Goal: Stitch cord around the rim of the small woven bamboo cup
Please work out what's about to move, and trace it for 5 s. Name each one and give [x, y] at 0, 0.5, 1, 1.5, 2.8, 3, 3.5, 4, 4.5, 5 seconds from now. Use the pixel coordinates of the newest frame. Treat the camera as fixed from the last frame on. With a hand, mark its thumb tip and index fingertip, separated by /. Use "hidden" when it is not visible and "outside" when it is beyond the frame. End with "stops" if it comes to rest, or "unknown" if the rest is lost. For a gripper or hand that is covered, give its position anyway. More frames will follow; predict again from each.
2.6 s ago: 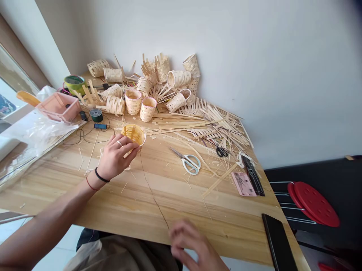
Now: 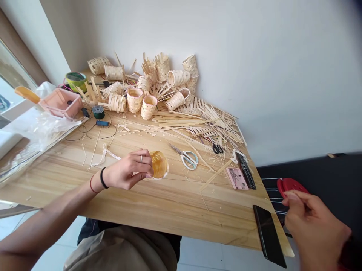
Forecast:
small woven bamboo cup: [157, 165] [153, 167] [154, 167] [157, 167] [156, 171] [155, 171] [153, 171] [153, 170] [152, 169] [150, 164]
thin brown cord: [226, 203] [193, 190] [182, 189] [185, 190] [190, 198] [191, 199] [182, 192] [181, 190] [179, 190] [179, 183]
left hand: [151, 175]/[150, 180] [151, 172]/[151, 174] [151, 173]/[152, 176] [152, 175]/[154, 176] [150, 179]/[153, 180] [149, 176]/[152, 178] [148, 172]/[148, 174] [146, 171]/[148, 174] [150, 171]/[150, 174] [148, 161]/[148, 163]
right hand: [287, 196]/[284, 195] [191, 159]/[188, 163] [158, 165]/[158, 168] [163, 168]/[157, 175] [159, 173]/[156, 179] [159, 171]/[154, 176] [153, 167]/[149, 172] [152, 168]/[149, 172] [151, 169]/[152, 172] [152, 155]/[147, 156]

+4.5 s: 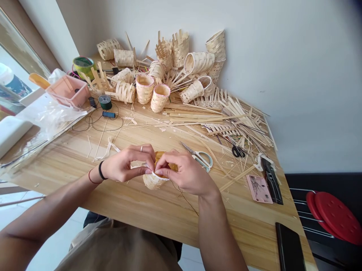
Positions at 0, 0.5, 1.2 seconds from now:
small woven bamboo cup: [157, 172] [155, 166] [153, 155]
thin brown cord: [187, 201] [188, 192] [189, 193]
left hand: [154, 174]/[154, 177] [152, 162]/[152, 164] [151, 159]/[159, 155]
right hand: [156, 170]/[157, 175] [158, 155]/[153, 156] [163, 151]/[160, 147]

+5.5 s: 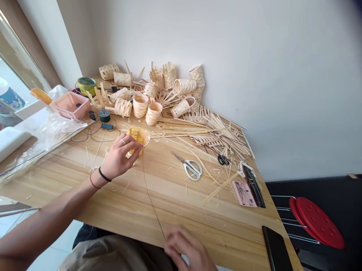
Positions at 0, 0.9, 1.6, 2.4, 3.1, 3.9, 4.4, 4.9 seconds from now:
small woven bamboo cup: [137, 139] [139, 141] [143, 143] [155, 148] [158, 151] [153, 149] stops
thin brown cord: [149, 196] [144, 182] [154, 190] [178, 216] [179, 216] [179, 220] [179, 228] [180, 227]
left hand: [141, 148]/[143, 148] [142, 150]/[144, 151] [145, 153]/[145, 154] [147, 159]/[157, 159] [136, 151]/[149, 152] [151, 160]/[152, 160] stops
right hand: [165, 244]/[164, 251] [142, 209]/[140, 220] [167, 193]/[166, 200] [160, 159]/[156, 158] [163, 160]/[159, 162] [160, 161]/[156, 162] [155, 162]/[152, 167] [154, 163]/[153, 168]

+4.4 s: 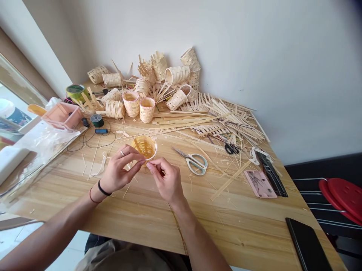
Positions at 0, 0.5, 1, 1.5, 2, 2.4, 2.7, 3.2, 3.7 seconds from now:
thin brown cord: [180, 233] [180, 233] [183, 242] [182, 240] [175, 227] [169, 217] [168, 217] [165, 214] [163, 211]
left hand: [143, 161]/[145, 161] [143, 162]/[144, 161] [145, 164]/[146, 164] [140, 158]/[141, 158] [144, 163]/[146, 162] [148, 167]/[145, 162] [147, 164]/[145, 164] stops
right hand: [149, 164]/[147, 168] [148, 164]/[148, 170] [147, 163]/[149, 172] [145, 164]/[146, 170] [147, 162]/[147, 169] [153, 161]/[155, 169] [152, 162]/[154, 171] [153, 161]/[153, 161] [164, 158]/[159, 162]

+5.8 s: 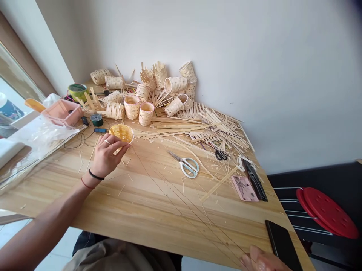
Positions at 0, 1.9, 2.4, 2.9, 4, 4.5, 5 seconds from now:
small woven bamboo cup: [122, 136] [121, 138] [125, 141] [125, 142] [126, 141] [134, 148] [150, 171]
thin brown cord: hidden hidden hidden [145, 208] hidden [197, 212] [176, 221]
left hand: [129, 145]/[128, 146] [129, 146]/[127, 147] [133, 149]/[131, 150] [133, 150]/[131, 152] [133, 150]/[132, 151] [137, 159]/[137, 159] [142, 184]/[143, 187]

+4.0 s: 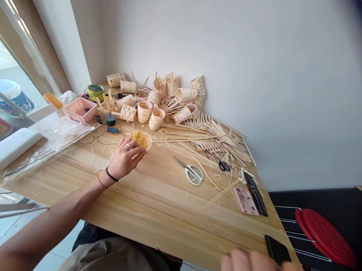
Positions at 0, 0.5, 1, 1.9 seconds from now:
small woven bamboo cup: [140, 142] [147, 149] [162, 172] [161, 174]
thin brown cord: hidden [207, 215] [186, 221] [172, 221]
left hand: [146, 151]/[144, 152] [149, 160]/[149, 160] [155, 184]/[155, 187] [155, 186]/[159, 189]

